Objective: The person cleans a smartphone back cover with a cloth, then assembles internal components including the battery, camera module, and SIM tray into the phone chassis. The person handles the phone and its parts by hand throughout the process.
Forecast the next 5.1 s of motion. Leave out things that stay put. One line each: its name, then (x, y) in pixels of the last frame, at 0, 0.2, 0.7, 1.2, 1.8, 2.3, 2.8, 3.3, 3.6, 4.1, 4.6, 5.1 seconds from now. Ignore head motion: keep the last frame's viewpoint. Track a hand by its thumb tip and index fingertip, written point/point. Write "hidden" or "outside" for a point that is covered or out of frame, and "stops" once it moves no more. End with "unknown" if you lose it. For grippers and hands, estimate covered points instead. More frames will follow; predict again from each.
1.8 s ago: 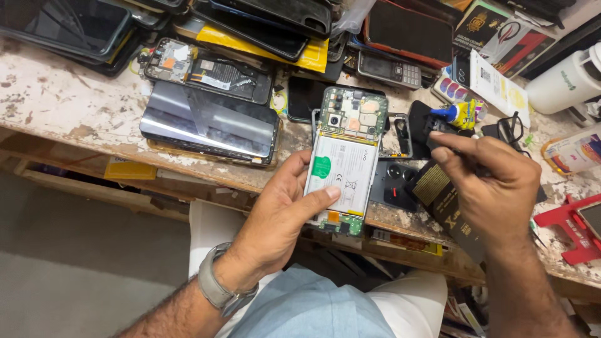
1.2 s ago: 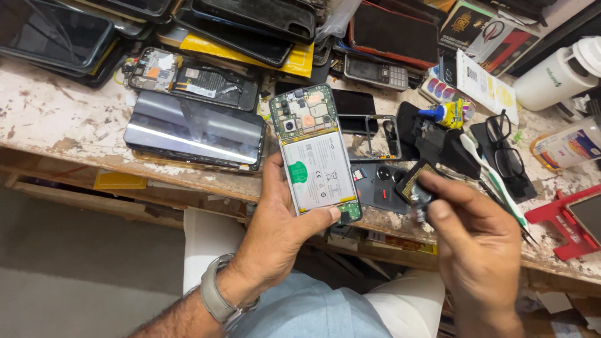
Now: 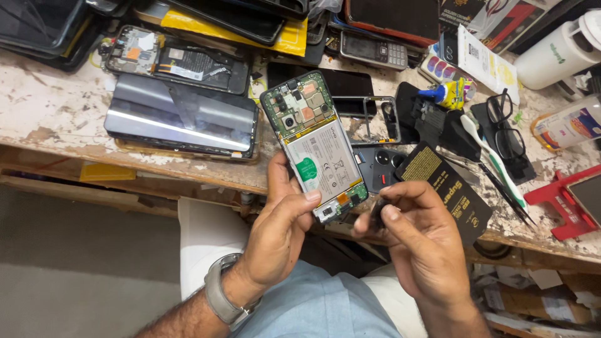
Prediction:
opened smartphone with exposed battery: (315, 147) (314, 148) (321, 154) (331, 158) (328, 155) (329, 159) (326, 157) (320, 151) (327, 157) (336, 271) (344, 243) (343, 242)
small black speaker module with flap: (377, 214) (385, 216) (353, 219) (345, 222) (342, 206) (343, 209) (339, 206) (334, 198) (359, 203) (372, 241) (376, 208) (381, 210)
left hand: (311, 195)/(306, 142) (313, 197)/(305, 143) (319, 203)/(310, 148) (328, 215)/(318, 152) (326, 224)/(314, 145) (328, 228)/(318, 147) (327, 227)/(317, 145) (329, 218)/(312, 145) (344, 233)/(325, 158) (354, 261)/(366, 228) (356, 235)/(365, 205) (360, 232)/(370, 208)
right hand: (391, 214)/(388, 197) (385, 223)/(390, 192) (370, 222)/(371, 205) (354, 219)/(358, 206) (365, 203)/(379, 182) (365, 213)/(376, 176) (357, 216)/(358, 207) (372, 213)/(392, 175) (382, 208)/(394, 170) (385, 220)/(375, 208) (388, 217)/(393, 190) (391, 216)/(394, 194)

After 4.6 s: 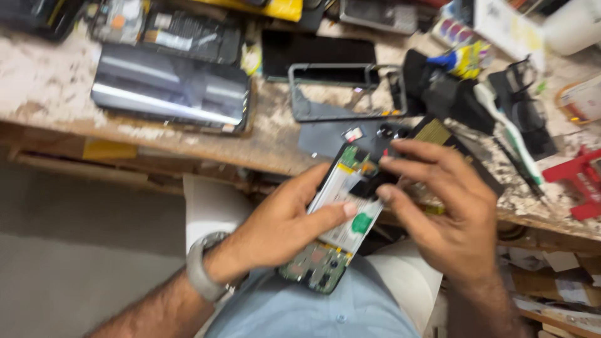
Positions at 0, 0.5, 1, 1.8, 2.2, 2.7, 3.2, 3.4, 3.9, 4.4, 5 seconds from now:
opened smartphone with exposed battery: (338, 218) (339, 218) (333, 215) (342, 163) (334, 154) (339, 176) (340, 208) (341, 209) (342, 213) (343, 212) (340, 217)
small black speaker module with flap: (372, 182) (378, 185) (374, 182) (359, 281) (350, 296) (406, 222) (396, 177) (395, 179) (410, 177) (409, 175) (396, 189)
left hand: (350, 209)/(362, 180) (356, 207)/(368, 183) (352, 204)/(359, 182) (337, 156)/(341, 134) (330, 153)/(331, 129) (333, 169)/(343, 144) (350, 190)/(350, 171) (348, 195)/(350, 174) (352, 194)/(350, 186) (350, 200)/(351, 184) (351, 178)/(357, 185)
right hand: (384, 191)/(390, 163) (389, 191)/(393, 167) (386, 197)/(388, 164) (361, 268)/(348, 212) (348, 278)/(345, 206) (415, 212)/(400, 193) (366, 174)/(369, 159) (367, 177)/(370, 161) (380, 176)/(386, 160) (376, 174)/(384, 167) (373, 212)/(384, 201)

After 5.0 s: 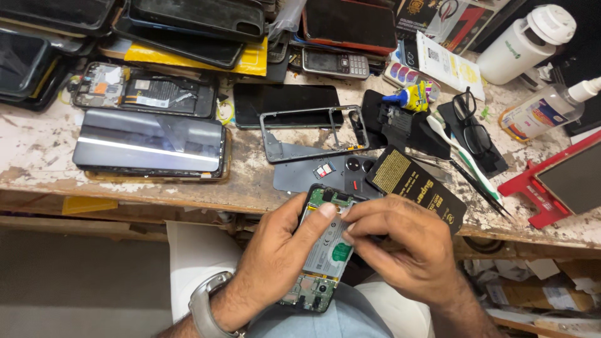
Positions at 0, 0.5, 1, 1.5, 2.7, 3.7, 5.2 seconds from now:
opened smartphone with exposed battery: (321, 249) (325, 251) (322, 256) (320, 256) (319, 268) (316, 260) (318, 266)
small black speaker module with flap: (369, 217) (362, 228) (350, 228) (346, 232) (342, 246) (344, 222) (342, 233)
left hand: (327, 211)/(334, 217) (330, 223)/(333, 218) (328, 230)/(333, 218) (325, 235)/(330, 222) (326, 238)/(324, 235) (319, 222)/(323, 217) (321, 234)/(324, 228)
right hand: (350, 241)/(357, 230) (379, 228)/(380, 202) (369, 225)/(370, 213) (368, 226)/(365, 218) (360, 237)/(350, 218) (345, 243)/(352, 226) (355, 223)/(364, 206)

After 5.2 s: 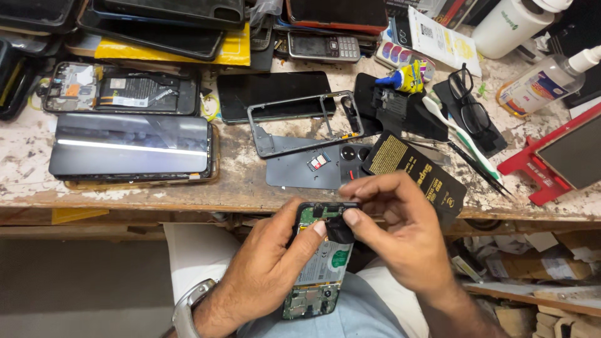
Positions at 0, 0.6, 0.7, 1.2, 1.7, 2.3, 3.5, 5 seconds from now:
opened smartphone with exposed battery: (319, 260) (316, 259) (314, 259) (313, 258) (312, 257) (313, 253) (311, 255) (328, 236)
small black speaker module with flap: (342, 225) (337, 224) (337, 227) (340, 211) (340, 205) (344, 214) (333, 234) (343, 216)
left hand: (320, 228)/(323, 221) (314, 228)/(322, 212) (313, 227)/(321, 211) (314, 222)/(321, 216) (324, 223)/(325, 203) (320, 211)/(317, 210) (325, 220)/(321, 200) (334, 226)/(328, 196)
right hand: (355, 215)/(363, 196) (344, 242)/(342, 208) (330, 258)/(337, 217) (343, 219)/(352, 206) (345, 216)/(346, 188) (344, 219)/(355, 208) (337, 215)/(333, 201) (350, 211)/(346, 195)

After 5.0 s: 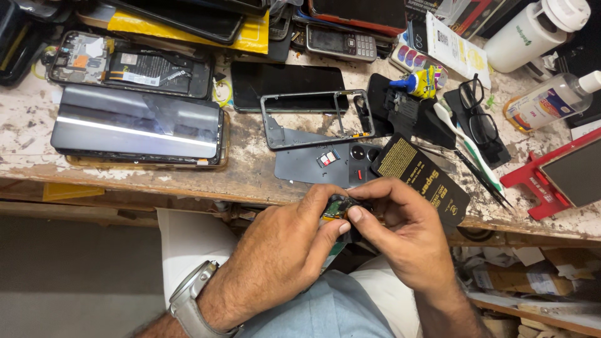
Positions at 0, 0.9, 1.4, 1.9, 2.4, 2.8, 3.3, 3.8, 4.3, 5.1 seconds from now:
opened smartphone with exposed battery: (333, 235) (307, 254) (322, 197) (280, 170) (282, 171) (290, 177) (305, 207) (310, 210) (305, 212) (302, 215)
small black speaker module with flap: (349, 216) (341, 219) (371, 193) (325, 213) (320, 215) (315, 221) (303, 258) (306, 258) (298, 261) (291, 263)
left hand: (342, 225)/(337, 195) (329, 227)/(323, 182) (275, 220)/(280, 154) (283, 185)/(255, 141) (285, 182)/(261, 137) (287, 180)/(273, 136) (305, 205)/(309, 166) (309, 216)/(314, 181) (303, 215)/(308, 183) (301, 216)/(307, 180)
right hand: (357, 212)/(354, 196) (339, 222)/(332, 190) (389, 184)/(396, 160) (349, 212)/(345, 182) (335, 216)/(338, 182) (320, 219)/(329, 183) (322, 187)/(325, 134) (335, 187)/(335, 149) (317, 191)/(321, 147) (321, 186)/(324, 144)

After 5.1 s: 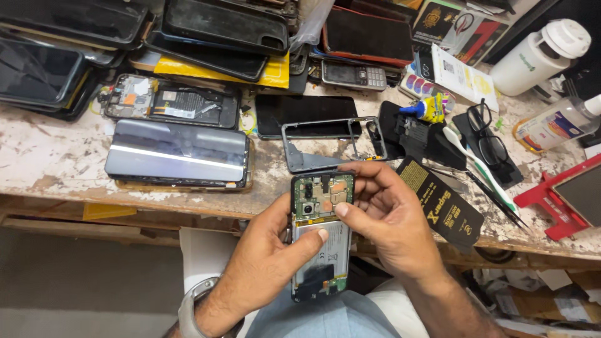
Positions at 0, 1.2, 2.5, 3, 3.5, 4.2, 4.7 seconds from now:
opened smartphone with exposed battery: (322, 235) (260, 221) (320, 223) (320, 220) (282, 206) (301, 199) (299, 188)
small black speaker module with flap: (313, 281) (257, 270) (307, 267) (304, 267) (276, 253) (316, 241) (320, 228)
gray phone mid-frame: (334, 145) (333, 140) (320, 226) (320, 222) (282, 207) (302, 199) (337, 167)
left hand: (322, 235)/(326, 201) (250, 218)/(262, 195) (293, 188)/(324, 191) (297, 196)/(322, 195) (245, 188)/(264, 178) (265, 192)/(288, 177) (246, 188)/(279, 167)
right hand: (340, 207)/(341, 169) (368, 165)/(369, 157) (373, 197)/(357, 184) (372, 185)/(358, 160) (405, 126)/(398, 118) (323, 301)/(356, 221) (357, 246)/(380, 176)

